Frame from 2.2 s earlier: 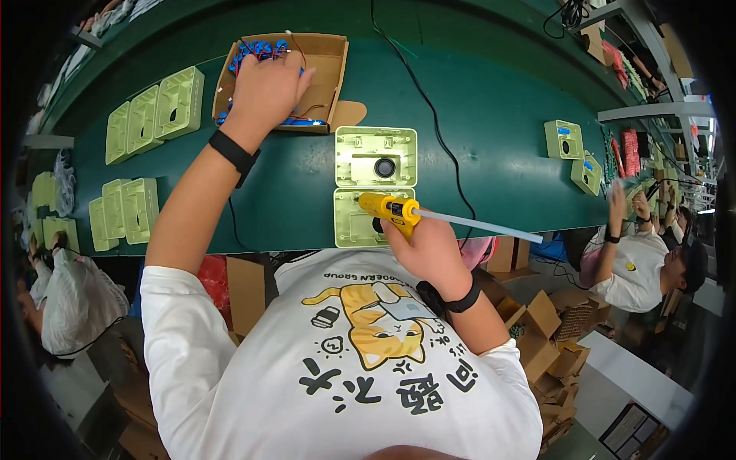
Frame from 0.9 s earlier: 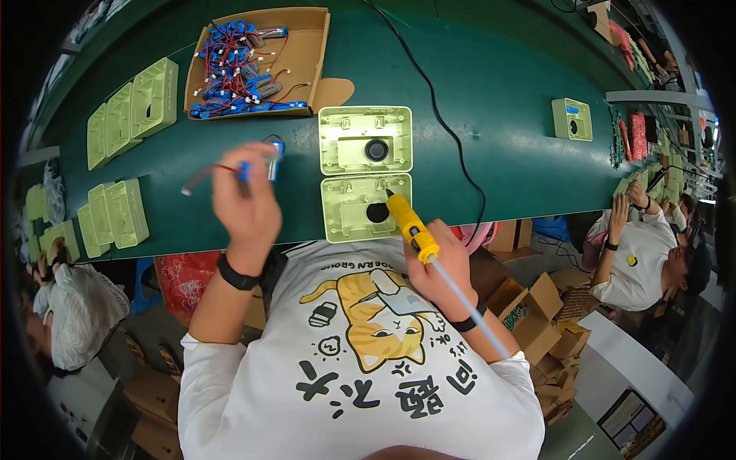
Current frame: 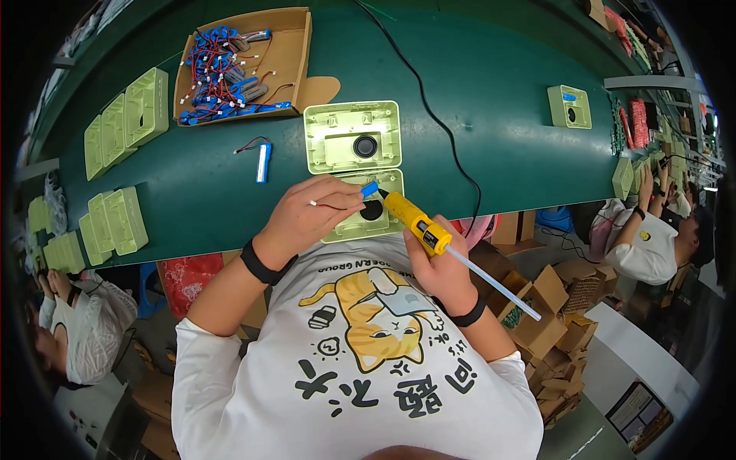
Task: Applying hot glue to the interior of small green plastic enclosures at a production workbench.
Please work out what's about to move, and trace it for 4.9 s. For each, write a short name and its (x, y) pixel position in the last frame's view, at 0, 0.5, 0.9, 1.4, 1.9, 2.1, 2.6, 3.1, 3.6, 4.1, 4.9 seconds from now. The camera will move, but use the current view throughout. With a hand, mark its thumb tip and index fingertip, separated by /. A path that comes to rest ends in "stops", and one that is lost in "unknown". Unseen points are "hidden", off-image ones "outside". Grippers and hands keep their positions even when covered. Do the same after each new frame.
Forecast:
yellow hot glue gun: (417, 224) (425, 223) (419, 220) (418, 219) (419, 220) (399, 214) (402, 219) (406, 221) (457, 229) (485, 242) (367, 176)
green plastic enclosure: (363, 209) (363, 209) (363, 209) (365, 202) (382, 203) (387, 203) (389, 204) (386, 203) (396, 200) (534, 120) (534, 120)
blue battery with wire lead: (366, 191) (370, 184) (368, 181) (366, 182) (377, 180) (379, 180) (380, 181) (378, 182) (392, 178) (528, 108) (528, 108)
left hand: (356, 210)/(358, 200) (360, 204)/(361, 194) (352, 206)/(358, 189) (346, 246)/(358, 188) (360, 241)/(359, 198) (361, 241)/(358, 201) (360, 240)/(359, 204) (361, 242)/(355, 203) (375, 239)/(365, 182) (405, 172)/(425, 145) (296, 196)/(263, 164)
right hand: (408, 238)/(415, 237) (413, 235)/(417, 231) (411, 235)/(415, 229) (407, 233)/(415, 229) (412, 236)/(420, 231) (395, 233)/(406, 226) (394, 235)/(404, 231) (396, 234)/(407, 232) (439, 248)/(429, 228) (476, 261)/(455, 251) (357, 194)/(359, 206)

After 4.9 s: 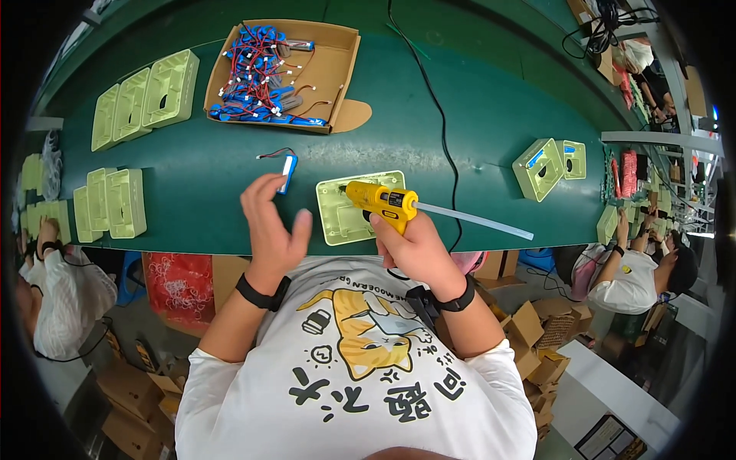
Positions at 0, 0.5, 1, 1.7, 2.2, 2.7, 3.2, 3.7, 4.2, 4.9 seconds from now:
yellow hot glue gun: (383, 202) (396, 203) (394, 200) (411, 222) (413, 225) (403, 225) (396, 228) (411, 220) (417, 220) (429, 224)
green plastic enclosure: (361, 209) (361, 209) (361, 209) (361, 209) (361, 209) (361, 209) (361, 209) (361, 209) (361, 209) (378, 207)
blue battery with wire lead: (286, 175) (293, 167) (287, 177) (358, 193) (360, 199) (365, 193) (362, 194) (360, 198) (367, 193) (371, 189)
left hand: (311, 211)/(285, 175) (305, 160)/(292, 148) (301, 178)/(292, 169) (360, 205)/(349, 202) (364, 211)/(347, 211) (367, 205)/(352, 205) (364, 204)/(346, 203) (364, 207)/(353, 205) (363, 206)/(353, 202) (351, 201)/(356, 191)
right hand: (372, 219)/(370, 229) (384, 217)/(378, 222) (385, 218)/(382, 228) (398, 235)/(404, 237) (402, 241)/(413, 243) (403, 250)/(417, 240) (398, 250)/(414, 237) (407, 241)/(417, 238) (408, 236)/(410, 227) (415, 237)/(407, 230)

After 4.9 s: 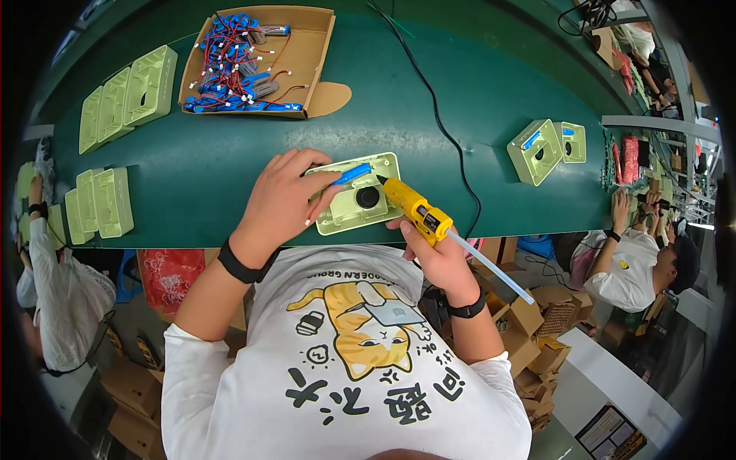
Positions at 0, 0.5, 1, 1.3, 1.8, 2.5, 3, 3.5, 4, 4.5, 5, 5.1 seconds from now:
yellow hot glue gun: (417, 210) (417, 207) (415, 210) (418, 212) (417, 218) (385, 210) (384, 211) (389, 212) (426, 228) (466, 230) (430, 179) (433, 180)
green plastic enclosure: (355, 193) (360, 193) (358, 194) (357, 195) (361, 195) (366, 196) (367, 198) (367, 197) (386, 180) (541, 156) stops
green plastic enclosure: (113, 202) (113, 202) (113, 202) (113, 202) (113, 202) (113, 202) (113, 202) (113, 202) (113, 202) (113, 202) (122, 192) (133, 187)
blue battery with wire lead: (352, 175) (355, 173) (355, 174) (356, 174) (360, 175) (365, 175) (364, 176) (364, 175) (382, 161) (537, 143) stops
left hand: (333, 188)/(338, 178) (337, 217)/(339, 181) (335, 234)/(347, 179) (334, 229)/(344, 183) (339, 227)/(340, 186) (339, 227)/(337, 193) (340, 227)/(337, 195) (339, 227)/(334, 196) (368, 215)/(355, 160) (393, 163)/(411, 133) (112, 202)/(96, 200) (117, 204)/(110, 193)
right hand: (402, 224)/(394, 217) (401, 219)/(394, 209) (396, 219)/(395, 214) (399, 224)/(395, 214) (398, 234)/(395, 225) (371, 229)/(376, 232) (370, 229)/(373, 231) (373, 231)/(377, 230) (419, 249)/(392, 245) (462, 248)/(439, 244) (424, 195)/(411, 192) (422, 196)/(410, 192)

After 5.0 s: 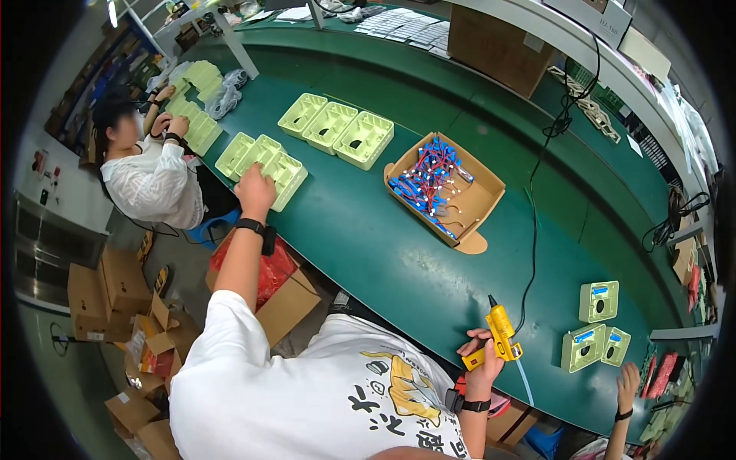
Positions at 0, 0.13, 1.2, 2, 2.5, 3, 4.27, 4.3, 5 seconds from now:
yellow hot glue gun: (500, 332) (501, 334) (507, 336) (457, 331) (469, 354) (459, 359) (467, 370) stops
green plastic enclosure: (260, 159) (267, 169) (462, 331) (462, 331) (462, 331) (462, 331) (462, 331) (462, 331) (468, 333)
green plastic enclosure: (284, 181) (296, 187) (474, 285) stops
blue battery with wire lead: hidden hidden hidden (412, 248) (432, 281) (456, 317) (461, 325) (460, 323) (457, 319)
blue battery with wire lead: hidden hidden hidden (424, 246) (428, 263) stops
left hand: (270, 178)/(260, 163) (275, 184)/(275, 171) (440, 205)/(441, 185) (420, 250)/(427, 236) (424, 287)/(440, 274) (440, 321)/(464, 307) (439, 331)/(448, 326) (438, 331)/(448, 325) (430, 335)/(446, 320)
right hand: (490, 341)/(483, 335) (489, 341)/(482, 335) (494, 343)/(486, 336) (443, 340)/(434, 346) (456, 359)/(452, 352) (443, 371)/(454, 371) (452, 377)/(455, 375) (451, 377)/(455, 374) (449, 369)/(446, 370)

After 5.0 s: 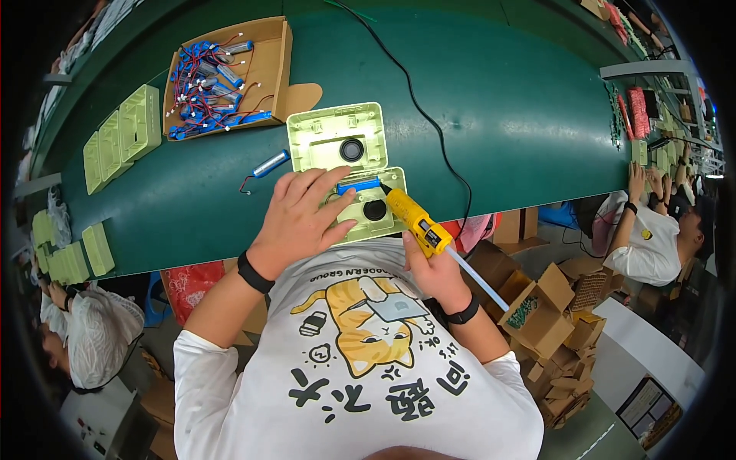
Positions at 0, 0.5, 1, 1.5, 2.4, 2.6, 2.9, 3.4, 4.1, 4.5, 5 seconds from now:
yellow hot glue gun: (417, 222) (421, 224) (399, 229) (381, 230) (388, 231) (401, 226) (401, 226) (490, 239) (386, 188) (361, 169) (402, 181)
green plastic enclosure: (365, 207) (361, 209) (358, 210) (356, 210) (361, 211) (361, 211) (363, 211) (503, 141) (568, 117) stops
green plastic enclosure: (337, 139) (337, 139) (337, 139) (337, 139) (337, 139) (337, 139) (337, 139) (337, 139) (338, 183) (346, 185) (346, 185)
blue battery with wire lead: (359, 185) (358, 192) (361, 192) (365, 191) (364, 192) (363, 191) (361, 191) (497, 126) hidden hidden hidden
left hand: (347, 223)/(348, 196) (351, 251)/(350, 201) (353, 253)/(343, 207) (355, 253)/(338, 213) (356, 253)/(337, 213) (355, 253)/(335, 204) (354, 248)/(340, 197) (442, 183)/(467, 151) (307, 221)/(307, 205) (269, 178)/(260, 160) (260, 181)/(253, 170)
right hand: (401, 237)/(400, 237) (408, 242)/(407, 239) (389, 250)/(393, 241) (373, 253)/(377, 243) (380, 251)/(384, 245) (386, 244)/(388, 238) (396, 242)/(395, 233) (482, 261)/(457, 250) (380, 205)/(366, 197) (352, 188)/(355, 208) (388, 198)/(379, 187)

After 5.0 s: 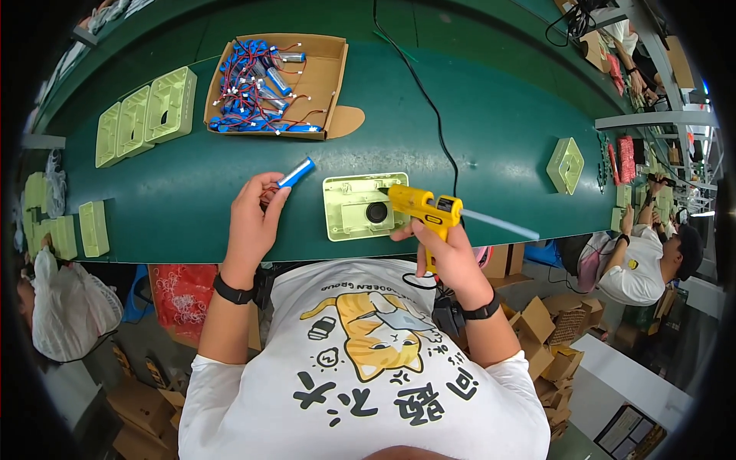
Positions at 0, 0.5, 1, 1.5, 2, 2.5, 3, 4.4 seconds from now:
yellow hot glue gun: (424, 209) (409, 223) (415, 223) (419, 222) (421, 224) (420, 226) (420, 227) (398, 219)
blue battery with wire lead: (296, 174) (366, 189) (365, 193) stops
left hand: (289, 191)/(283, 179) (354, 200)/(349, 190) (356, 205)/(346, 202) (357, 205)/(344, 206) (345, 197)/(336, 197) (346, 195)/(354, 180) (349, 197)/(352, 179) (348, 208)/(347, 199)
right hand: (412, 223)/(401, 212) (401, 240)/(405, 237) (405, 238)/(404, 235) (407, 236)/(406, 232) (411, 237)/(402, 230) (405, 237)/(400, 232) (405, 242)/(402, 238) (389, 236)/(383, 241)

